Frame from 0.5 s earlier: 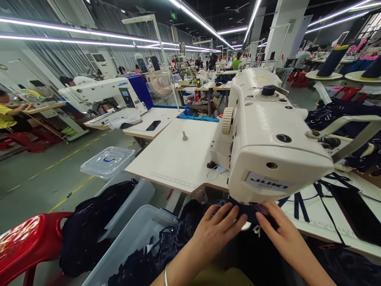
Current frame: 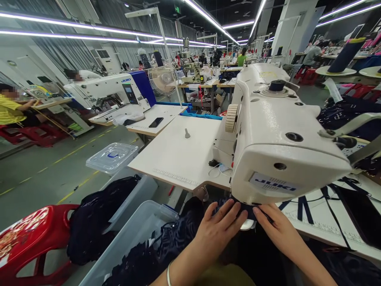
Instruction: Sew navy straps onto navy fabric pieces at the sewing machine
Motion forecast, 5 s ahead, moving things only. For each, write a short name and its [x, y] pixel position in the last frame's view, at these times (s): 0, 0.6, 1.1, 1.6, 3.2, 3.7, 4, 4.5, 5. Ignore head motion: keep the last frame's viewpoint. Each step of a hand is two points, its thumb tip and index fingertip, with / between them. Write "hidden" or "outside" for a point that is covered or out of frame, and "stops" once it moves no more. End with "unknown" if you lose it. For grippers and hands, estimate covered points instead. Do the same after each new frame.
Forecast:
navy patterned fabric piece: [250, 237] [250, 238] [249, 238] [249, 236] [170, 249] [167, 249] [220, 256] [239, 251] [242, 258]
left hand: [234, 222]/[245, 214] [235, 222]/[244, 213] [234, 222]/[243, 213] [233, 223]/[241, 212] [167, 227]/[166, 231] [144, 189]/[153, 187] [224, 216]/[223, 219] [237, 225]/[240, 224] [242, 233]/[244, 231]

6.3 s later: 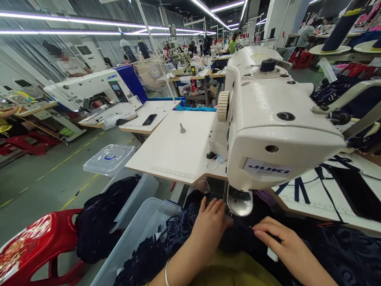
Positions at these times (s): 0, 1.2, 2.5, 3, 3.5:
navy patterned fabric piece: [238, 234] [204, 226] [199, 217] [228, 207] [242, 209]
left hand: [233, 223]/[235, 218] [252, 233]/[250, 236] [243, 211]/[241, 208] [241, 224]/[249, 212] [248, 215]/[245, 197]
right hand: [255, 231]/[252, 236] [255, 234]/[255, 227] [249, 209]/[247, 206] [249, 193]/[249, 185] [245, 179]/[244, 181]

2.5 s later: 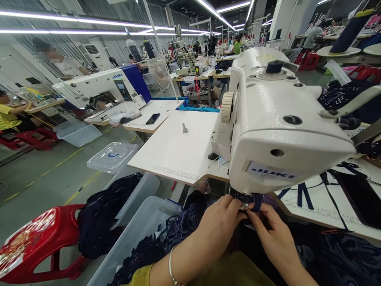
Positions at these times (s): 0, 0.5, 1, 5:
navy patterned fabric piece: [199, 218] [229, 209] [243, 212] hidden
left hand: [244, 214]/[242, 211] [242, 227]/[250, 216] [250, 218]/[247, 200] unknown
right hand: [250, 212]/[248, 209] [251, 196]/[250, 188] [247, 182]/[246, 183] unknown

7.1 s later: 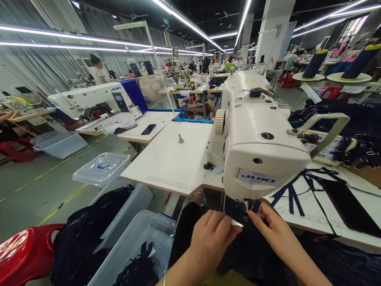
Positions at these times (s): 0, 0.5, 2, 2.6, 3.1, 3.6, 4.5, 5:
navy patterned fabric piece: [245, 238] [248, 238] [246, 240] [246, 242] [246, 239] [248, 246] [246, 238] [250, 232]
left hand: [238, 226]/[233, 225] [235, 230]/[240, 217] [238, 229]/[235, 211] [242, 231]/[236, 210] [204, 216]/[213, 217] [230, 235]/[243, 223] [228, 229]/[238, 211] [223, 220]/[237, 208]
right hand: [249, 211]/[259, 222] [253, 208]/[252, 207] [247, 206]/[242, 207] [246, 216]/[241, 215] [269, 225]/[266, 228] [244, 209]/[244, 211] [247, 200]/[249, 203] [261, 196]/[259, 201]

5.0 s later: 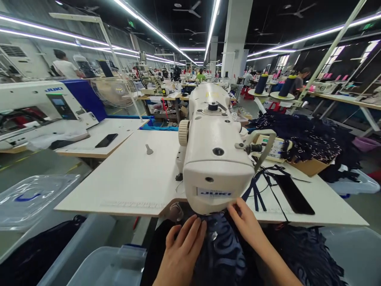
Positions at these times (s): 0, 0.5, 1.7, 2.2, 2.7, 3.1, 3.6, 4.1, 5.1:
navy patterned fabric piece: [221, 248] [225, 248] [228, 256] [227, 256] [223, 256] [224, 256] [225, 251] [227, 250] [230, 247]
navy strap: [255, 195] [255, 194] [237, 209] [222, 216] [218, 216] [218, 217] [214, 219] [214, 219] hidden
left hand: [194, 243]/[208, 223] [197, 243]/[213, 225] [214, 250]/[217, 238] [211, 253]/[217, 241] [209, 256]/[218, 241] [212, 253]/[218, 238] [215, 254]/[219, 234] [216, 251]/[219, 232] [223, 241]/[218, 224]
right hand: [230, 204]/[229, 210] [256, 189]/[260, 199] [236, 207]/[236, 208] [217, 216]/[219, 210] [215, 213]/[215, 213] [215, 214]/[215, 217] [217, 211]/[215, 212] [215, 209]/[212, 212] [211, 205]/[212, 204]

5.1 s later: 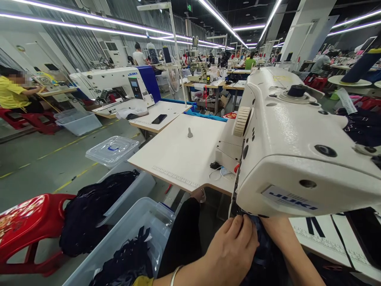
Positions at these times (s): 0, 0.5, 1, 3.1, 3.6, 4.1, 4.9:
navy patterned fabric piece: [267, 253] [261, 247] [263, 252] [222, 228] [232, 253] [248, 273] [250, 278]
navy strap: hidden hidden hidden [274, 214] [310, 243] [253, 247] [249, 247]
left hand: [260, 243]/[255, 223] [258, 245]/[249, 221] [255, 246]/[253, 225] [178, 206]/[173, 205] [167, 200]/[165, 203] [243, 246]/[247, 246] [236, 261]/[247, 266]

